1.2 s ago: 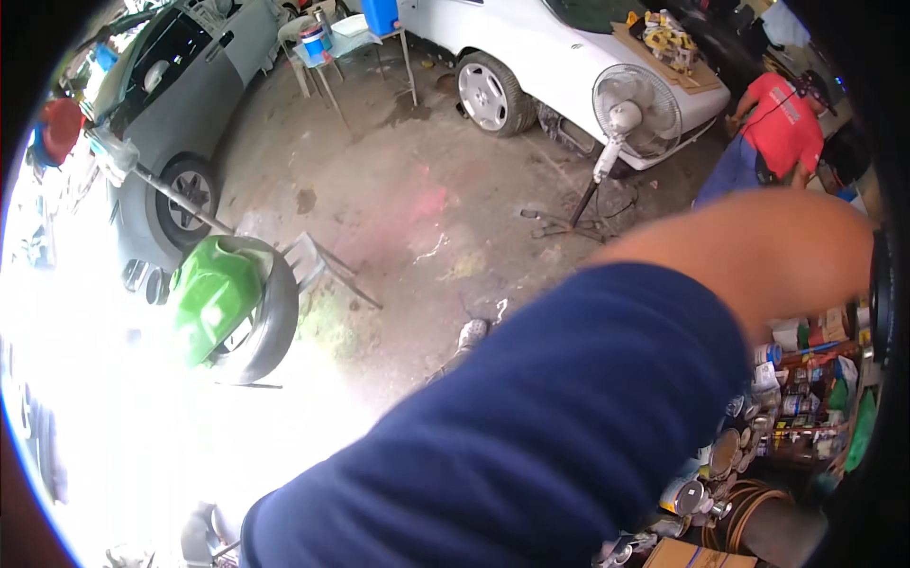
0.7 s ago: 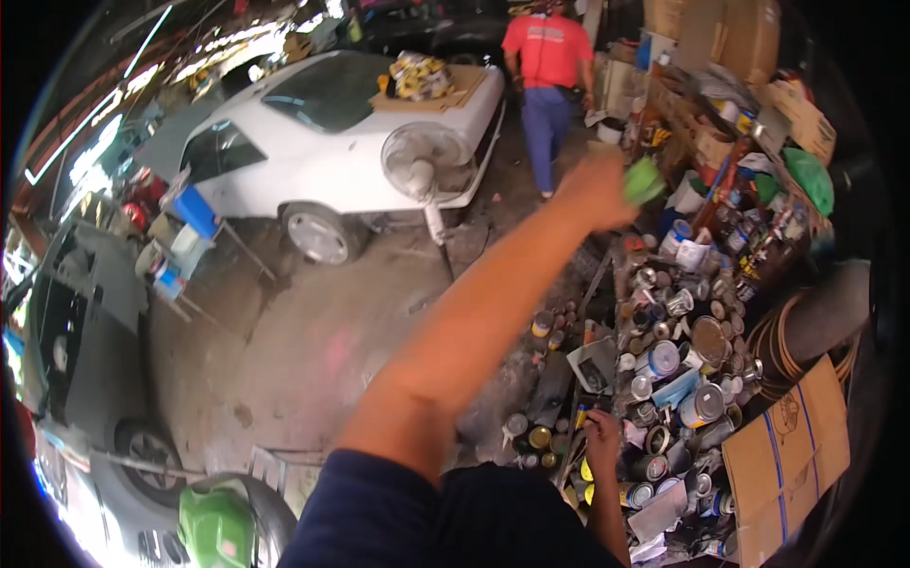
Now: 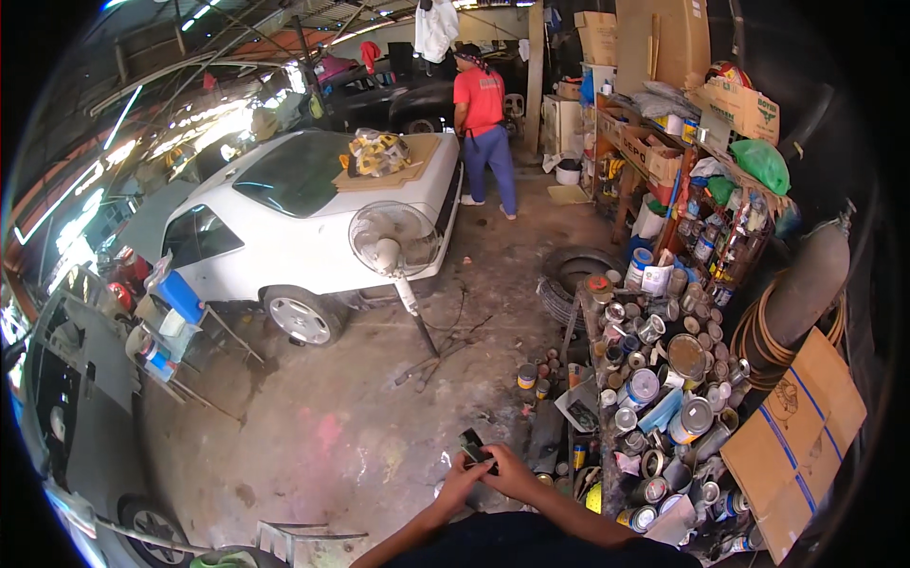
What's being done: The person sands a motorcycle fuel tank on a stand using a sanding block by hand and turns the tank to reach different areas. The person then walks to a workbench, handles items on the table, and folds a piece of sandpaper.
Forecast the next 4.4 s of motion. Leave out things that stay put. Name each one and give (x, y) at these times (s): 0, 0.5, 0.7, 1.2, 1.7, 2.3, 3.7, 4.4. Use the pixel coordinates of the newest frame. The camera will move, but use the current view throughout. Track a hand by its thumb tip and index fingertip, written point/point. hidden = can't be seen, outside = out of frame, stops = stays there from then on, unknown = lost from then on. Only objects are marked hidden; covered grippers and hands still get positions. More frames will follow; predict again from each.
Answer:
green and black sandpaper piece: (471, 443) (512, 446) (504, 447) (483, 440) (401, 431) (330, 434) (330, 450) (339, 543)
black sanding block: (486, 461) (519, 481) (513, 482) (498, 469) (420, 455) (365, 435) hidden hidden
left hand: (486, 463)/(483, 455) (493, 457)/(495, 454) (489, 459)/(487, 459) (469, 447)/(474, 446) (384, 439)/(390, 439) (323, 447)/(327, 435) (322, 458)/(328, 455) (324, 553)/(327, 548)
right hand: (479, 474)/(481, 450) (516, 458)/(513, 448) (511, 460)/(507, 451) (489, 452)/(494, 444) (406, 443)/(410, 437) (361, 425)/(362, 426) (335, 466)/(328, 433) (350, 539)/(346, 525)

